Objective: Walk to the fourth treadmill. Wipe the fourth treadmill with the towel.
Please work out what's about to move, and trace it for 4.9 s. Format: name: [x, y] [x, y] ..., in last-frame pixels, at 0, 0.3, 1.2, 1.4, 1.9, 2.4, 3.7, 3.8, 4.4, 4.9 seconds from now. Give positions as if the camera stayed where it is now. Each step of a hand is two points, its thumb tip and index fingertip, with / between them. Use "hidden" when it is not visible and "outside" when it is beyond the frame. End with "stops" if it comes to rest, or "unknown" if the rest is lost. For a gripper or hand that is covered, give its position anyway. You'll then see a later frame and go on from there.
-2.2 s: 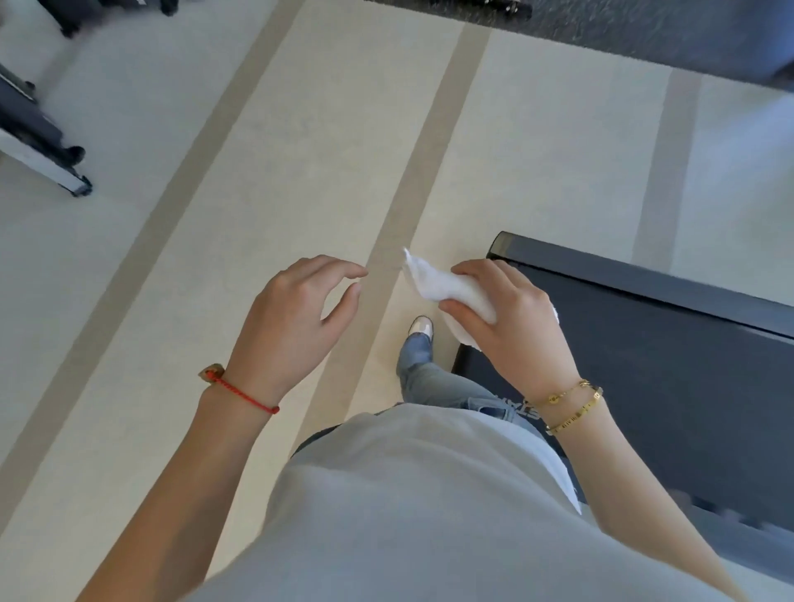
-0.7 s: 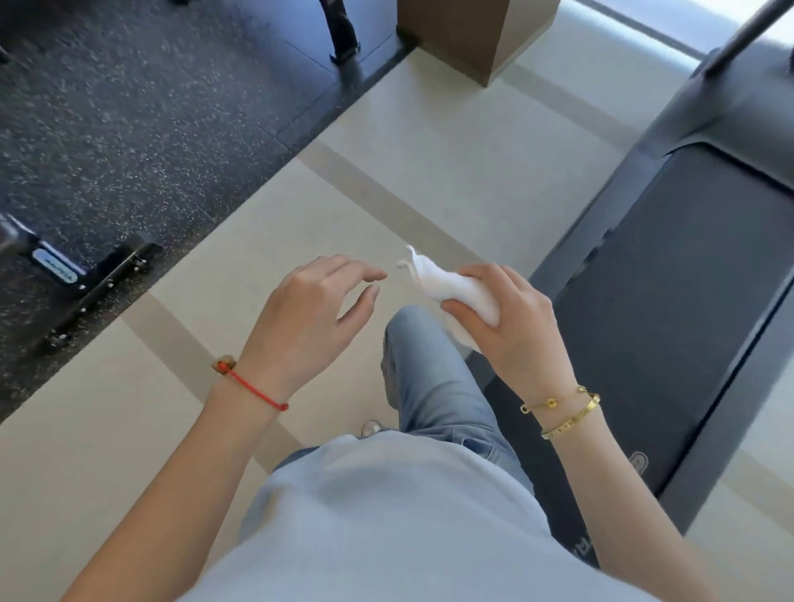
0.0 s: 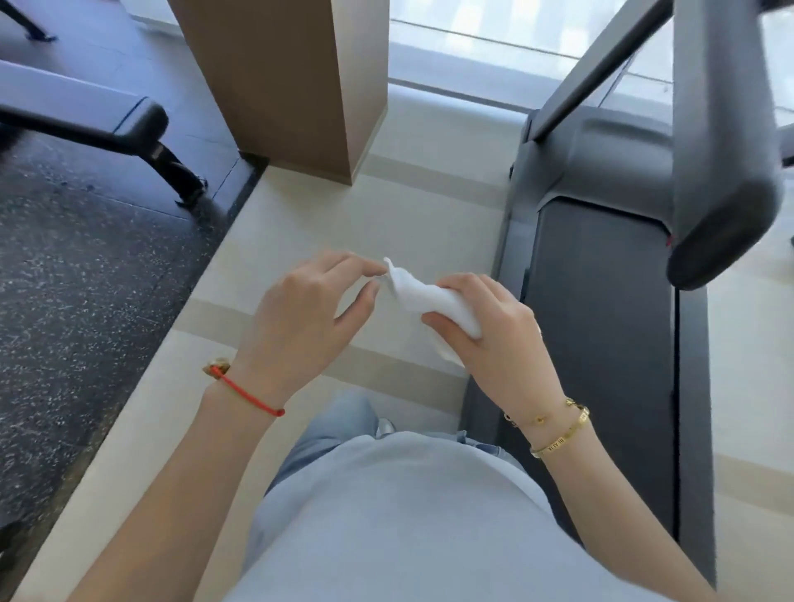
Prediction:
white towel: [439, 304] [477, 194] [728, 29] [777, 75] [739, 91] [735, 14] [757, 98] [762, 129] [753, 173] [758, 171]
left hand: [367, 284]/[377, 274] [417, 157]/[427, 155] [647, 28]/[671, 32] [698, 33]/[724, 36] [737, 29]/[764, 31] outside [764, 31]/[763, 52] [771, 52]/[769, 73] [790, 80]/[735, 112] [788, 81]/[741, 114]
right hand: [431, 316]/[443, 295] [466, 193]/[481, 184] [738, 2]/[769, 14] [778, 55]/outside [751, 63]/[764, 90] outside/[745, 19] [783, 73]/[761, 114] [789, 105]/[774, 142] [763, 155]/[766, 171] [772, 152]/[776, 165]

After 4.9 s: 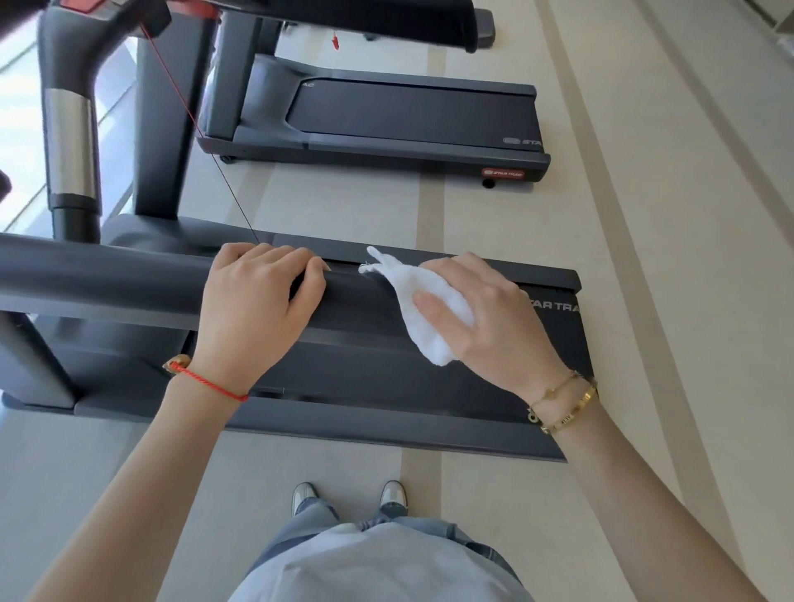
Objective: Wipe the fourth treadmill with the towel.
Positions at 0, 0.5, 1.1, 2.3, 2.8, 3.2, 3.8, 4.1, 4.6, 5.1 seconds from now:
white towel: [434, 300] [438, 290] [423, 290] outside outside outside [125, 264] [284, 278] [366, 289] [450, 303]
left hand: [304, 250]/[302, 278] [302, 250]/[303, 278] [300, 253]/[303, 282] outside outside outside [53, 215]/[77, 230] [143, 221]/[155, 242] [271, 245]/[270, 269] [347, 257]/[339, 285]
right hand: [422, 291]/[417, 280] [432, 278]/[428, 275] [403, 272]/[413, 282] outside outside outside/[17, 229] [80, 228]/[115, 263] [242, 241]/[275, 273] [342, 272]/[371, 277] [445, 297]/[448, 279]

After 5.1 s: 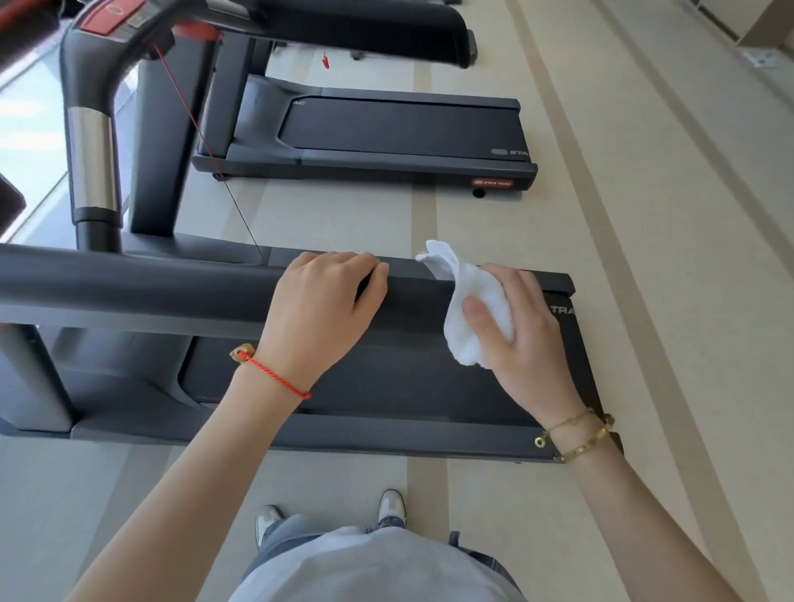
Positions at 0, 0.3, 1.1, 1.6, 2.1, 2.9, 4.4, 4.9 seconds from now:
white towel: [474, 300] [486, 295] [418, 305] [276, 294] [63, 276] outside outside outside
left hand: [374, 260]/[363, 289] [375, 261]/[365, 289] [332, 261]/[341, 265] [183, 259]/[197, 258] outside outside outside outside
right hand: [470, 295]/[470, 278] [485, 286]/[478, 290] [399, 319]/[409, 272] [257, 310]/[268, 255] [37, 286]/[57, 232] outside outside outside

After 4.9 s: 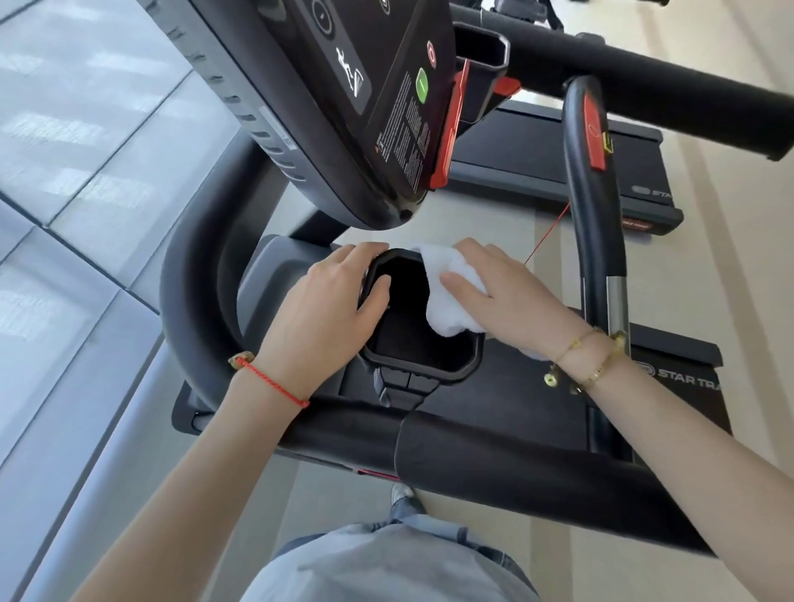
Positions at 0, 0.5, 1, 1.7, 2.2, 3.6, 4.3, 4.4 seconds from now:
white towel: [449, 285] [460, 293] [469, 318] [435, 316] [429, 337] [448, 276] [429, 272] [454, 276]
left hand: [386, 273]/[389, 243] [379, 272]/[388, 243] [378, 272]/[389, 242] [371, 280]/[388, 242] [374, 274]/[386, 238] [376, 272]/[377, 265] stops
right hand: [442, 269]/[447, 266] [454, 281]/[470, 274] [460, 319]/[483, 286] [442, 336]/[423, 301] [409, 343]/[427, 347] [438, 280]/[441, 266] [422, 270]/[436, 266] [444, 274]/[457, 274]

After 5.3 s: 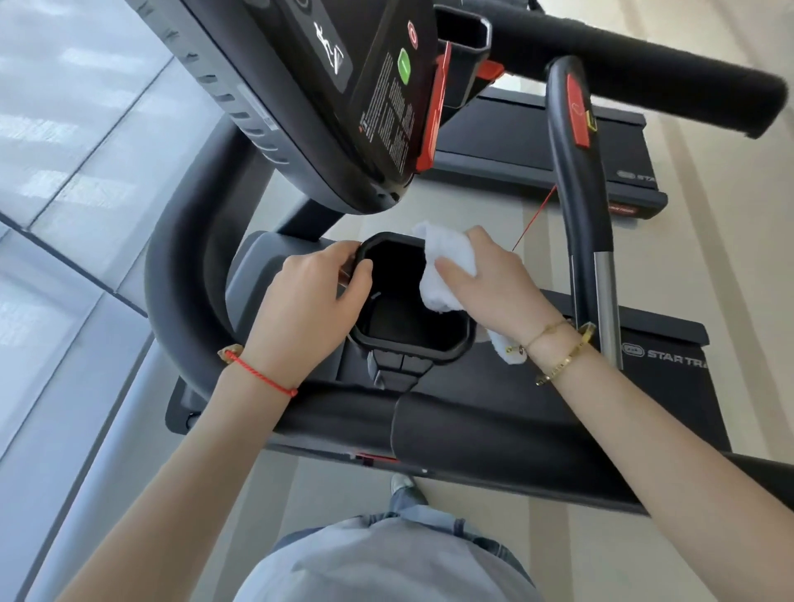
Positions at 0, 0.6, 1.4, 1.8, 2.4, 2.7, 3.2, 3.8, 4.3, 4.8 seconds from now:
white towel: [447, 263] [455, 281] [405, 255] [437, 261] [450, 264] [457, 307] [473, 276] [404, 319] [412, 333] [439, 309]
left hand: [367, 256]/[369, 244] [367, 263]/[355, 280] [366, 266]/[370, 267] [367, 263]/[367, 264] [365, 262]/[358, 263] [364, 263]/[356, 262] [363, 264]/[360, 263] [345, 276]/[361, 241] [357, 277]/[363, 235] [367, 283]/[362, 236]
right hand: [441, 254]/[459, 256] [441, 277]/[469, 273] [394, 251]/[409, 245] [422, 256]/[440, 258] [444, 257]/[456, 250] [445, 303]/[472, 296] [466, 279]/[476, 249] [376, 322]/[385, 331] [391, 335]/[414, 339] [427, 309]/[442, 305]

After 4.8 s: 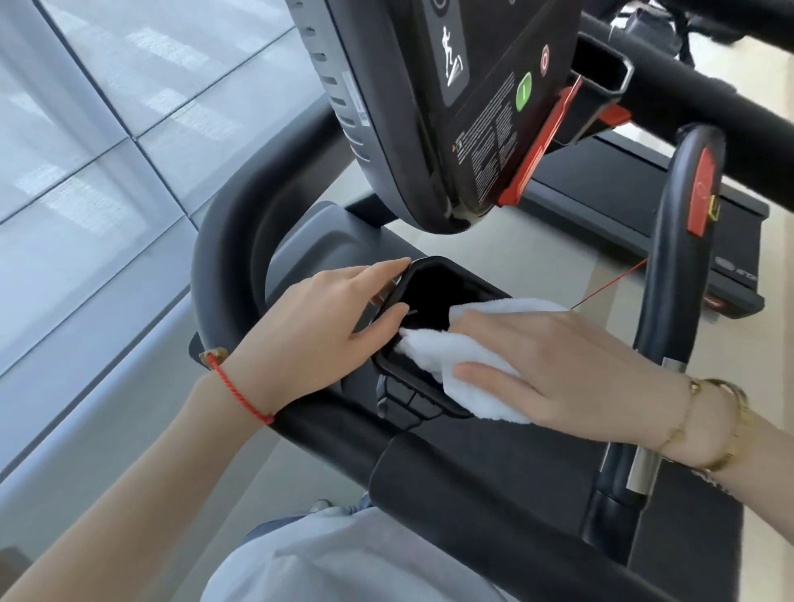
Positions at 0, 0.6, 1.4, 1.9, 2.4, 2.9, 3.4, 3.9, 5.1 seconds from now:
white towel: [469, 357] [473, 291] [442, 273] [457, 280] [463, 283] [489, 297] [503, 308] [498, 332] [509, 295]
left hand: [406, 302]/[418, 252] [398, 305]/[416, 265] [406, 286]/[410, 254] [405, 288]/[412, 267] [407, 287]/[409, 268] [408, 285]/[411, 256] [407, 287]/[414, 266] [404, 290]/[403, 284] [402, 296]/[422, 267]
right hand: [457, 354]/[474, 353] [466, 307]/[474, 254] [441, 278]/[446, 266] [456, 289]/[461, 286] [457, 287]/[470, 289] [481, 298]/[496, 292] [490, 306]/[511, 302] [480, 332]/[514, 316] [486, 301]/[500, 259]

